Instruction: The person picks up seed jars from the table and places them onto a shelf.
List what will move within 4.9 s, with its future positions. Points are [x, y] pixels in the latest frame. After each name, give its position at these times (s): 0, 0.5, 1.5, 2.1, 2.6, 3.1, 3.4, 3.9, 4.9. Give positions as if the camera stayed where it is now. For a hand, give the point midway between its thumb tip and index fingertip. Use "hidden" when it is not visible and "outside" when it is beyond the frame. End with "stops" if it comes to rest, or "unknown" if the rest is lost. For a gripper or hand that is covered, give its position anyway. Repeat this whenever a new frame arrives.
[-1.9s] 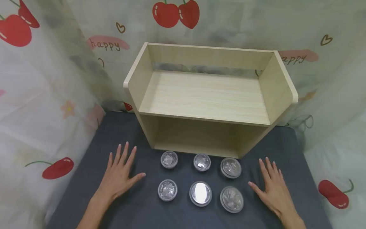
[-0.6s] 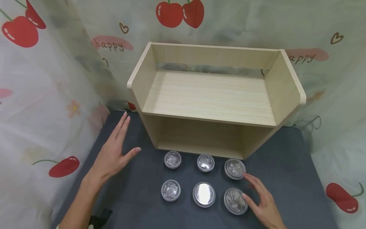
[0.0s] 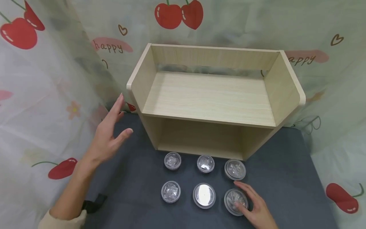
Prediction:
large clear lidded seed jar: [236, 202] [236, 202] [238, 194] [236, 184] [229, 170] [221, 155] [217, 144] [207, 131] [185, 99]
left hand: [131, 115] [131, 102] [134, 91] [135, 83] [136, 76] stops
right hand: [233, 191] [230, 194] [232, 191] [231, 180] [225, 166] [218, 152] [213, 142] [202, 130] [180, 98]

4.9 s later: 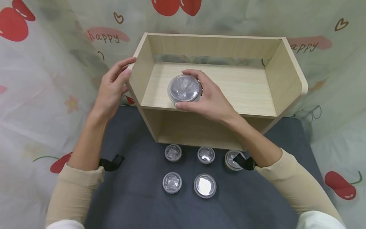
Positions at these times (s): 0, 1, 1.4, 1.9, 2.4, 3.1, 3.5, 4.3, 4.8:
large clear lidded seed jar: [185, 90] [172, 80] [168, 78] stops
right hand: [180, 90] [168, 77] [164, 74] [163, 73] [167, 72] [190, 76] [202, 83] [228, 103] [240, 118]

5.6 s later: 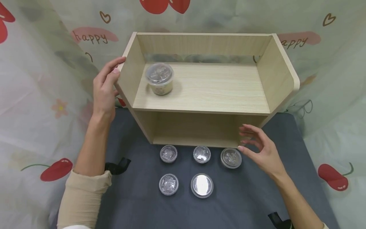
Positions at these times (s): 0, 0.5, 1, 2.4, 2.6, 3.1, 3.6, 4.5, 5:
right hand: [240, 137] [240, 143] [236, 149] [230, 154] [230, 155] [230, 156] [230, 155] [230, 154] [230, 150]

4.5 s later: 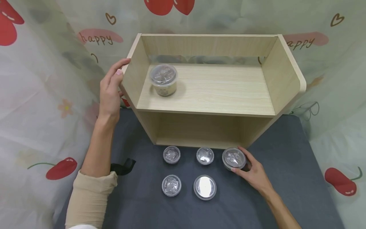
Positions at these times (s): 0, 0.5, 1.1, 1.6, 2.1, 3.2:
large clear lidded seed jar: [234, 159] [233, 154] [234, 150] [238, 142] [239, 133] [223, 99]
right hand: [233, 156] [234, 151] [235, 148] [239, 141] [239, 132] [223, 97]

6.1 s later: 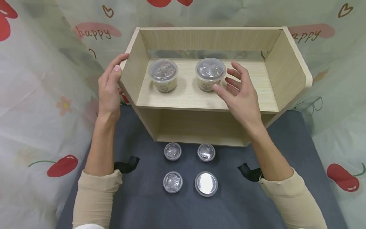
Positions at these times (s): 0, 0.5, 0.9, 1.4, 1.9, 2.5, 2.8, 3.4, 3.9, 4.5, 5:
right hand: [221, 76] [225, 93] [226, 114] [226, 135] [221, 151] [214, 167] [211, 172] [208, 178] stops

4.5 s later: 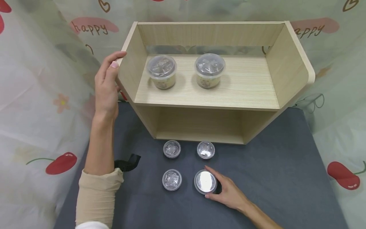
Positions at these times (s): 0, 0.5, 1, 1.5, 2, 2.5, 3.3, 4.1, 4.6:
large clear lidded seed jar: [205, 182] [207, 181] [210, 178] [219, 167] [230, 154] [241, 138] [253, 105] [250, 78] [249, 75]
right hand: [204, 178] [206, 177] [209, 174] [218, 164] [228, 151] [242, 137] [254, 104] [254, 76] [254, 72]

